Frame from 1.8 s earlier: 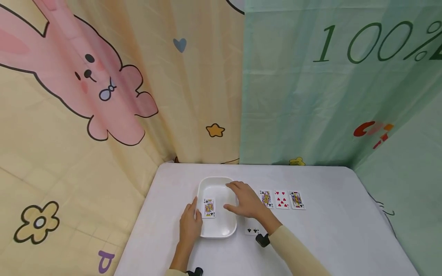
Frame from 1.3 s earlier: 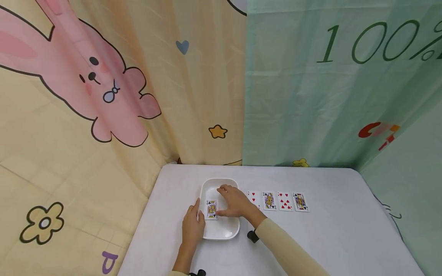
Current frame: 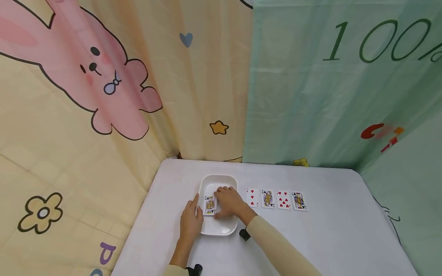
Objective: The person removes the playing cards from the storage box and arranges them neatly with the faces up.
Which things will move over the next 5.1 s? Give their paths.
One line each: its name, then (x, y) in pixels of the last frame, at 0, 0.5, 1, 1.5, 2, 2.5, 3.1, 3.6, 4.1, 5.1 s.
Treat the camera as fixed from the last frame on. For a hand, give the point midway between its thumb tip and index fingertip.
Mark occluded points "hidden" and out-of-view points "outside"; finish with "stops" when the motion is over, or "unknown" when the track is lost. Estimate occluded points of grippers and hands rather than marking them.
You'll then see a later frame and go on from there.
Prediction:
queen of clubs playing card: (210, 205) (212, 204) (219, 198) (250, 197) (272, 215) (271, 221) stops
right hand: (212, 207) (214, 204) (222, 199) (253, 200) (275, 217) (275, 223) (275, 225) (277, 224) (276, 214) (222, 197)

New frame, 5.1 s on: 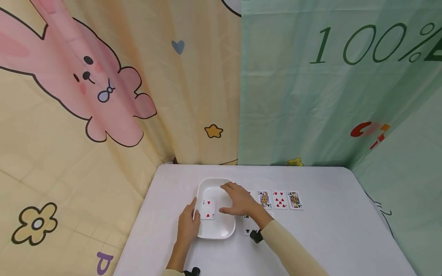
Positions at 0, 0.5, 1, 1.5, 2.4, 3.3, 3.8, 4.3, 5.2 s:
two of hearts playing card: (208, 209) (208, 209) (208, 209) (208, 210) (211, 207) (251, 197) (282, 215) (285, 222) (284, 222)
right hand: (219, 199) (210, 207) (211, 213) (211, 213) (214, 209) (256, 200) (288, 217) (290, 224) (289, 224)

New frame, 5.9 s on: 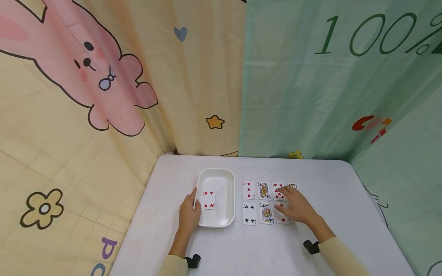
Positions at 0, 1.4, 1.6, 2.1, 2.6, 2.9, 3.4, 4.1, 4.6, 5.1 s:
four of hearts playing card: (209, 199) (209, 199) (207, 200) (209, 199) (212, 194) (225, 189) (270, 197) (300, 213) stops
right hand: (275, 200) (205, 203) (205, 202) (205, 200) (209, 195) (221, 190) (267, 200) (297, 215) stops

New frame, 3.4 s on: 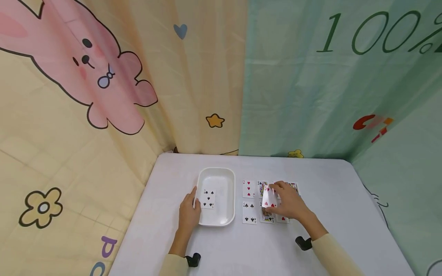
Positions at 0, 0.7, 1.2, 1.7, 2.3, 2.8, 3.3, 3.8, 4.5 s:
four of hearts playing card: (270, 196) (300, 212) stops
right hand: (267, 199) (297, 214) (296, 214) (297, 215) (297, 215) (296, 205) (262, 187) (228, 183) (207, 201)

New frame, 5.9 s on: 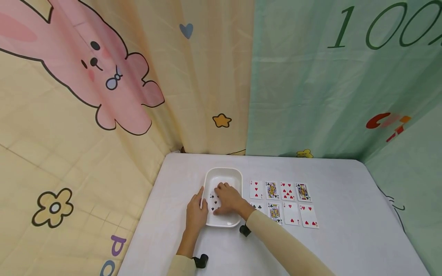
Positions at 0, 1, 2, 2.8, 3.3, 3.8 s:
five of spades playing card: (215, 202) (216, 204) (221, 199) (277, 193) (317, 204) (330, 216)
right hand: (212, 203) (212, 207) (219, 201) (274, 194) (315, 205) (328, 218)

